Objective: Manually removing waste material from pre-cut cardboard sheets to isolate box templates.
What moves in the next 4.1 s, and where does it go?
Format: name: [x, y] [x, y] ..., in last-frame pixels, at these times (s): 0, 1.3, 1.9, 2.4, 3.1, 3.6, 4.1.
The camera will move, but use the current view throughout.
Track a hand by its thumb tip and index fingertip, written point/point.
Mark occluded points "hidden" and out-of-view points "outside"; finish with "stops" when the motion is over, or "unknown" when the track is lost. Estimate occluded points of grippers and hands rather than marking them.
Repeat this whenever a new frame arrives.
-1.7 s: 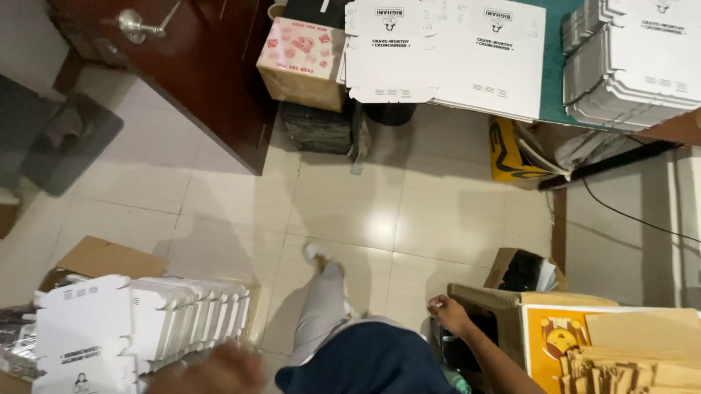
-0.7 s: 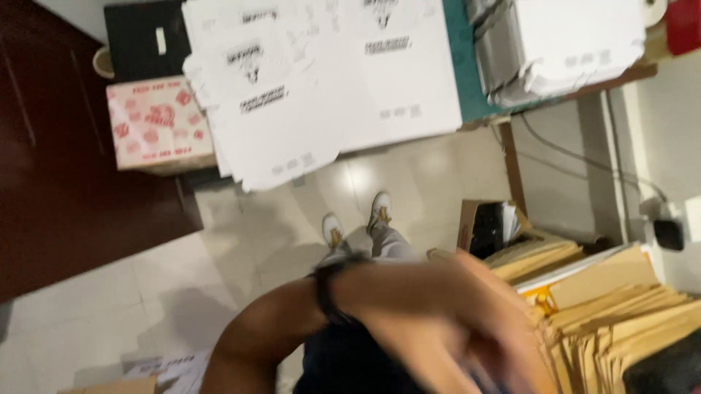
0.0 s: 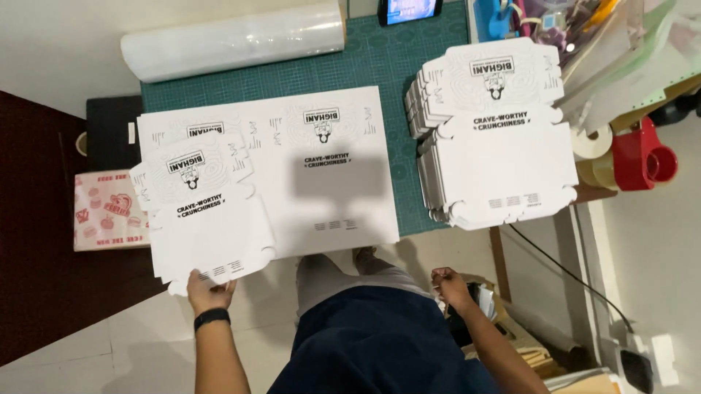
white die-cut box template bundle: [202, 208] [628, 210] [511, 138] [495, 138] [503, 131] stops
left hand: [195, 268]/[203, 264] [429, 255]/[432, 239] [471, 190]/[449, 168] [470, 196]/[433, 176] [366, 218]/[358, 206] [196, 280]/[168, 269] [178, 260]/[161, 252]
right hand: [440, 283]/[432, 276] outside [569, 147]/[571, 143] [560, 142]/[577, 143] [498, 193]/[506, 179] [383, 257]/[380, 211] [373, 214]/[394, 213]

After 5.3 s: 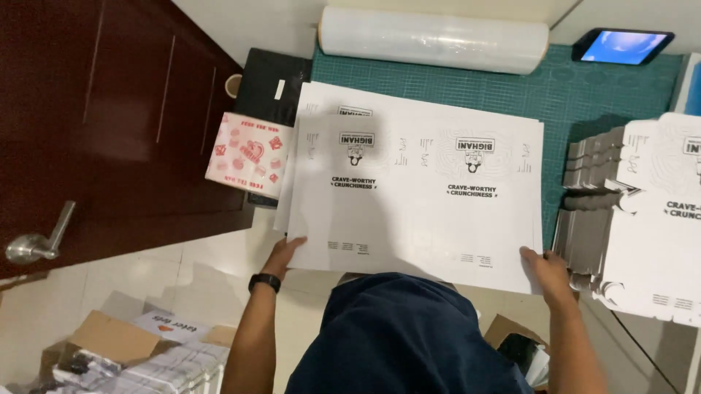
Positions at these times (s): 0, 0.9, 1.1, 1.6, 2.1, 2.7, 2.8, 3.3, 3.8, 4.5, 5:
large printed pre-cut cardboard sheets: [414, 195] [409, 203] [408, 208] [393, 177] [382, 179] [398, 182] [398, 186] [395, 191] [397, 181] [414, 179] [428, 181]
left hand: [309, 235]/[300, 238] [297, 215]/[288, 206] [296, 219]/[289, 209] [287, 204]/[272, 203] [256, 219]/[240, 222] [416, 255]/[409, 258] [417, 253]/[406, 257] [413, 259]/[409, 266] [428, 264]/[417, 272] [465, 275]/[491, 217] [470, 276]/[490, 216]
right hand: [522, 248]/[544, 256] [515, 236]/[522, 233] [514, 245]/[521, 241] [505, 225]/[512, 237] [489, 246]/[503, 247] [476, 266]/[489, 241] [454, 263]/[463, 231] [424, 262]/[428, 206] [467, 254]/[470, 246] [478, 274]/[459, 278] [484, 271]/[466, 279]

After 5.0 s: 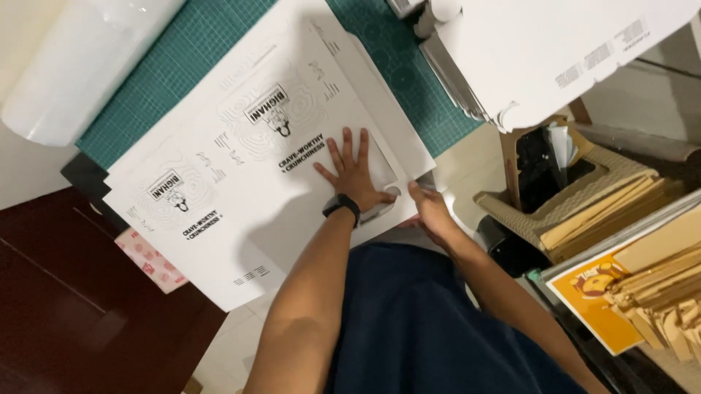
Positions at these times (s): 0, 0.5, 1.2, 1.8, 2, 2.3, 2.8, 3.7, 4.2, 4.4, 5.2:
large printed pre-cut cardboard sheets: [260, 186] [253, 178] [237, 187] [236, 186] [235, 186] [233, 188] [235, 188] [240, 189] stops
left hand: [396, 200]/[364, 130] [380, 188]/[366, 131] [322, 127]/[272, 104] [306, 75]/[234, 78] [307, 77]/[231, 79] [306, 76]/[232, 86] [302, 80]/[241, 88] [333, 116]/[261, 100] [341, 118]/[259, 104] [342, 114]/[262, 102] [335, 120]/[264, 103]
right hand: [405, 181]/[403, 193] [368, 192]/[386, 191] [333, 89]/[344, 87] [319, 72]/[328, 61] [322, 70]/[331, 63] [320, 82]/[328, 71] [286, 59]/[302, 55] [352, 110]/[355, 96] [352, 111]/[358, 98] [346, 119]/[353, 106] [349, 128]/[351, 107]

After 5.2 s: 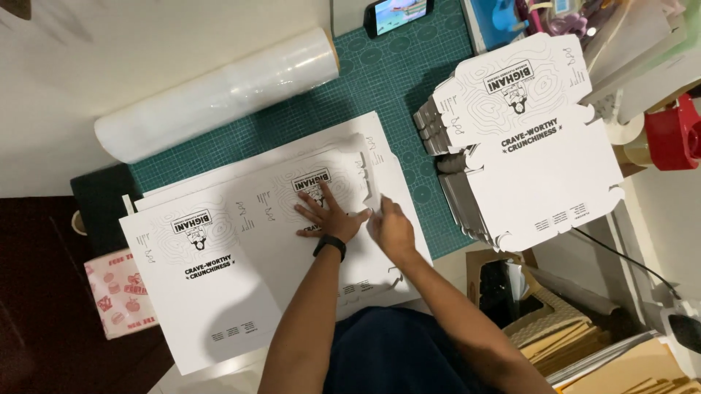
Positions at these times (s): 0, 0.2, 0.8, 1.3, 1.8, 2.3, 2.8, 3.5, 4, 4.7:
large printed pre-cut cardboard sheets: [272, 247] [273, 246] [276, 244] [276, 242] [274, 246] [270, 250] [269, 245] [258, 247] [255, 244] [246, 245]
left hand: [369, 210]/[317, 182] [375, 222]/[327, 184] [377, 230]/[337, 181] [381, 226]/[335, 182] [363, 229]/[333, 182] [369, 231]/[336, 182] [271, 187]/[263, 165] [283, 184]/[272, 168] [274, 188]/[262, 178] [260, 201]/[248, 201]
right hand: [375, 219]/[381, 204] [378, 216]/[387, 208] [377, 203]/[383, 214] [374, 206]/[374, 222] [369, 198]/[373, 195] [367, 203]/[378, 194] [361, 149]/[378, 146] [339, 176]/[355, 176] [273, 211]/[282, 228] [279, 226]/[286, 240]

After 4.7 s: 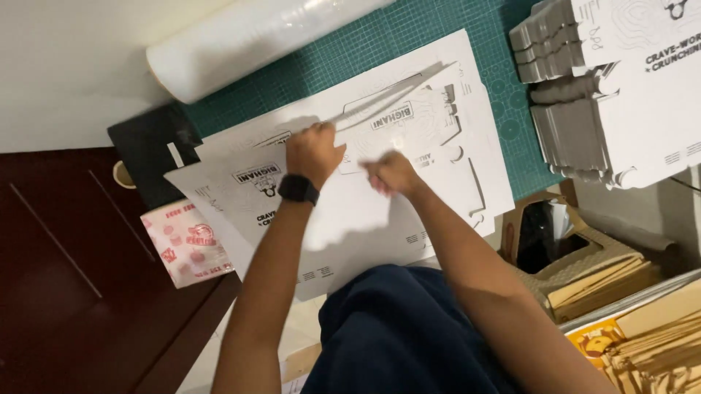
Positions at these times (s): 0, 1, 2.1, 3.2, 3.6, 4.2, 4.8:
large printed pre-cut cardboard sheets: [329, 192] [326, 189] [342, 190] [346, 204] stops
left hand: [341, 143]/[329, 144] [339, 166]/[328, 159] [363, 278]/[367, 285] [375, 270]/[374, 270] [407, 248]/[390, 253] [407, 263]/[387, 271] [361, 278]/[381, 286]
right hand: [362, 170]/[370, 185] [362, 206]/[381, 215] [373, 212]/[388, 223] [388, 236]/[401, 238] [405, 263]/[422, 263] [399, 268]/[417, 266] [401, 267]/[418, 256]

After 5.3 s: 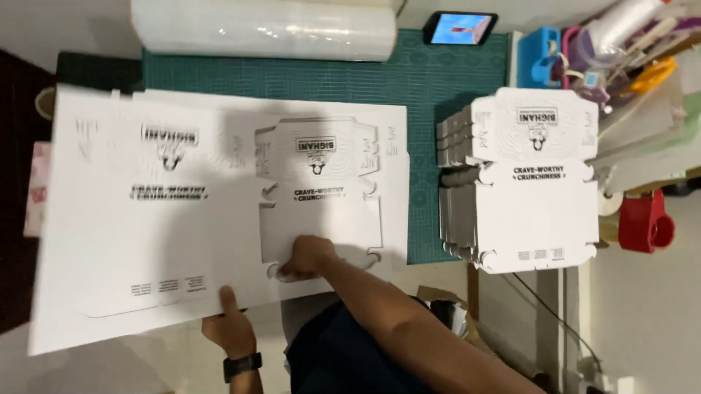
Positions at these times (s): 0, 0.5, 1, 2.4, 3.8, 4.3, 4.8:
large printed pre-cut cardboard sheets: [243, 208] [256, 199] [257, 202] [246, 207] [254, 202] [256, 204] [268, 186]
white die-cut box template bundle: [319, 195] [319, 195] [319, 195] [329, 195] [538, 182] stops
left hand: [225, 286]/[217, 285] [275, 291]/[272, 310] [365, 293]/[363, 272] [287, 307]/[291, 273] [363, 268]/[375, 240] [267, 299]/[267, 298] [205, 277]/[203, 281]
right hand: [278, 274]/[300, 272] [391, 266]/[395, 268] [386, 272]/[397, 273] [349, 256]/[346, 250] [570, 252]/[563, 245] [585, 285]/[564, 311] [285, 261]/[299, 266]

